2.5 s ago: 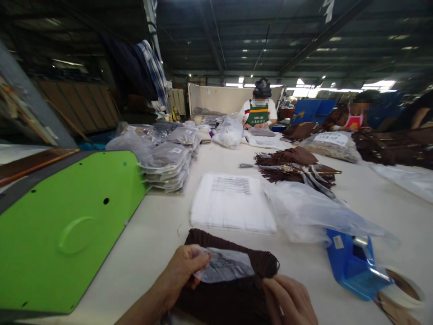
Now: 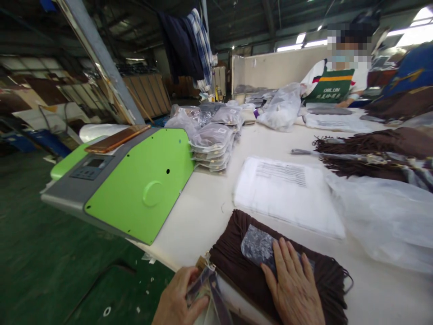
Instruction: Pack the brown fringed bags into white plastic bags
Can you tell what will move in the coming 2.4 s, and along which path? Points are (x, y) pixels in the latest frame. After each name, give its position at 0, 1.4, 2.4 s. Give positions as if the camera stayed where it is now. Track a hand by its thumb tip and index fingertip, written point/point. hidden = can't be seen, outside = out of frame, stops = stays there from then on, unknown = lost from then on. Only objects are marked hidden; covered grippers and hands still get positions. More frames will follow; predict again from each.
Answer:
left hand: (203, 291)/(200, 273) (199, 297)/(197, 287) (215, 297)/(216, 286)

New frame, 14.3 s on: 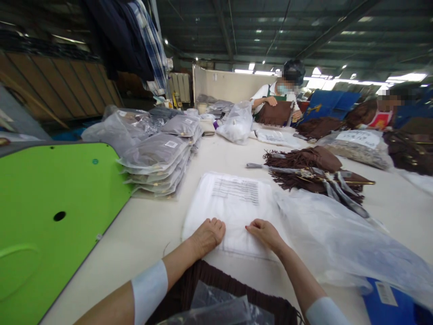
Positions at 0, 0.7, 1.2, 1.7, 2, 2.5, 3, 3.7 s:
white plastic bag with printed text: (233, 209) (235, 216) (236, 221) (236, 225) (236, 226) (237, 230) (234, 226) (237, 230)
left hand: (218, 231)/(222, 228) (216, 231)/(216, 235) (221, 239)/(217, 237) (227, 250)/(221, 246) (220, 242)/(219, 245) (190, 232)/(195, 233) (189, 231)/(192, 233) (181, 215)/(182, 220)
right hand: (246, 225)/(251, 232) (254, 238)/(254, 247) (248, 250)/(248, 251) (249, 255)/(256, 260) (245, 254)/(257, 264) (257, 258)/(258, 262) (261, 257)/(256, 259) (296, 276)/(296, 266)

